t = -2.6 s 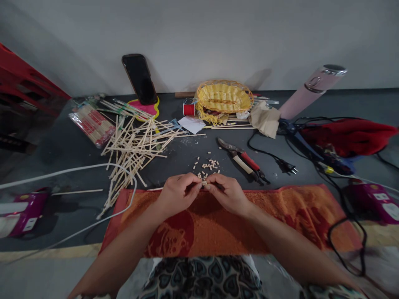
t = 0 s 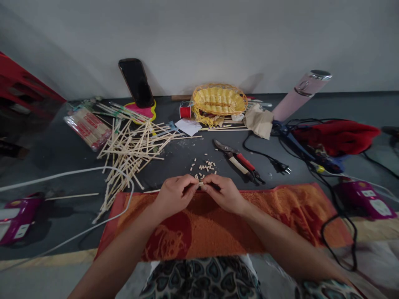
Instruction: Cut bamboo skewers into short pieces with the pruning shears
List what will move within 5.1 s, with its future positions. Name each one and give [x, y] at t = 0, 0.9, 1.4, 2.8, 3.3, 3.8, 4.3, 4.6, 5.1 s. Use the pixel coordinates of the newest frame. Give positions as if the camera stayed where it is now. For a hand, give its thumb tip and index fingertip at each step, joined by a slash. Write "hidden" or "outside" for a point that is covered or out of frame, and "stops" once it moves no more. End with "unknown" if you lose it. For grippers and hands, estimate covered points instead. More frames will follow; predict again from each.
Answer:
pruning shears with red and cream handles: [237, 160] [237, 160] [237, 160] [237, 160] [235, 157] [235, 152] [214, 165] [207, 168] [203, 171]
bamboo skewer: [172, 189] [173, 188] [174, 188] [165, 183] [165, 182] [165, 181] [160, 174] [164, 176] [167, 179]
left hand: [195, 185]/[198, 186] [196, 185]/[197, 185] [196, 185]/[196, 185] [189, 178]/[190, 177] [189, 177]/[191, 174] [183, 173]/[186, 171] [167, 170]/[171, 168] [175, 172]/[179, 170] [180, 175]/[184, 176]
right hand: [203, 186]/[201, 188] [203, 185]/[201, 186] [203, 185]/[201, 187] [214, 173]/[212, 173] [234, 166]/[238, 165] [231, 168]/[232, 162] [221, 178]/[211, 167] [221, 182]/[207, 170] [218, 182]/[205, 170]

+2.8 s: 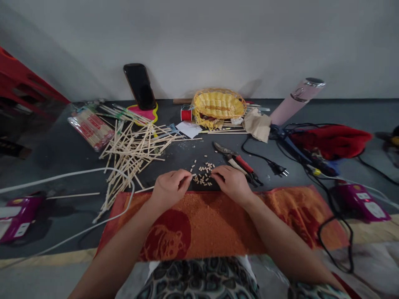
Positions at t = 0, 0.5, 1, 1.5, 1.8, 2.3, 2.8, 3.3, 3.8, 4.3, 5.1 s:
pruning shears with red and cream handles: [234, 159] [234, 159] [234, 154] [214, 166] [207, 169] [204, 171] [205, 175] [210, 171] stops
bamboo skewer: [165, 184] [166, 182] [166, 181] [162, 173] [165, 176] [168, 178] [171, 180] [177, 175] [182, 172] stops
left hand: [189, 178]/[190, 177] [189, 177]/[191, 175] [184, 173]/[187, 171] [169, 170]/[173, 168] [176, 172]/[179, 170] [181, 175]/[185, 176] [183, 178]/[186, 180] [185, 174]/[187, 172] [181, 171]/[185, 174] stops
right hand: [214, 174]/[211, 174] [233, 167]/[237, 167] [230, 169]/[231, 164] [221, 179]/[211, 168] [220, 183]/[207, 171] [217, 183]/[205, 171] [216, 183]/[211, 164] [219, 180]/[212, 160] stops

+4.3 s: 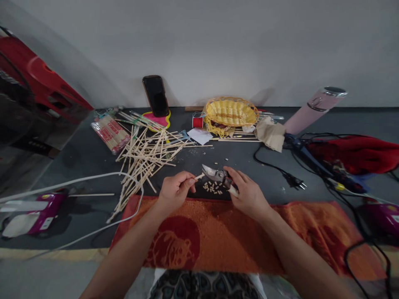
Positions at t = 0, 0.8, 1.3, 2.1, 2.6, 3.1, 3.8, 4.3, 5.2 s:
left hand: [193, 179]/[196, 183] [194, 180]/[196, 184] [195, 181]/[197, 187] [194, 179]/[194, 182] [194, 182]/[191, 187] [194, 179]/[194, 181] [194, 185]/[191, 189] [194, 179]/[194, 180] [195, 180]/[194, 185]

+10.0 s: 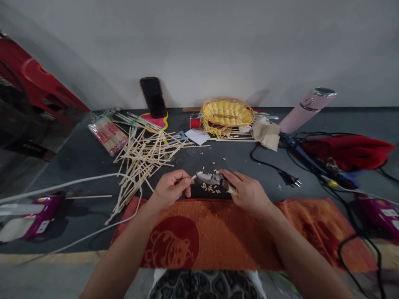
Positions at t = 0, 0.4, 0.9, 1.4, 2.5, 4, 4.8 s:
pruning shears with red and cream handles: [219, 180] [224, 181] [241, 167] [245, 172] stops
bamboo skewer: [188, 180] [191, 182] [192, 183] [186, 194] [181, 188] [188, 190] [179, 181]
left hand: [192, 178]/[191, 184] [191, 179]/[191, 189] [198, 183]/[200, 185] [204, 194]/[208, 196] [201, 188]/[203, 189] [208, 194]/[209, 196] [196, 180]/[201, 176]
right hand: [229, 184]/[220, 171] [233, 184]/[225, 167] [238, 172]/[243, 161] [220, 191]/[217, 205] [226, 186]/[222, 197] [218, 194]/[214, 197] [205, 196]/[201, 196]

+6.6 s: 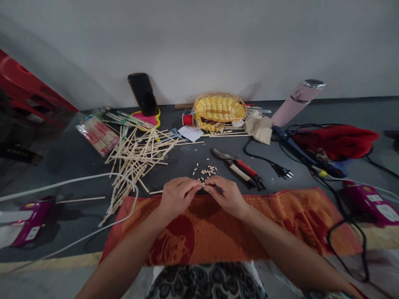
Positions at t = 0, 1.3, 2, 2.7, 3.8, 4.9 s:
bamboo skewer: [177, 189] [176, 190] [173, 188] [170, 187] [170, 184] [172, 181]
left hand: [199, 187]/[200, 185] [197, 190]/[200, 187] [195, 184]/[196, 184] [194, 183]/[196, 182] [193, 182]/[195, 180] [194, 180]/[197, 178]
right hand: [206, 187]/[202, 186] [205, 189]/[202, 189] [211, 180]/[207, 180] [220, 172]/[214, 169] [231, 168]/[235, 168] [231, 167]/[235, 167]

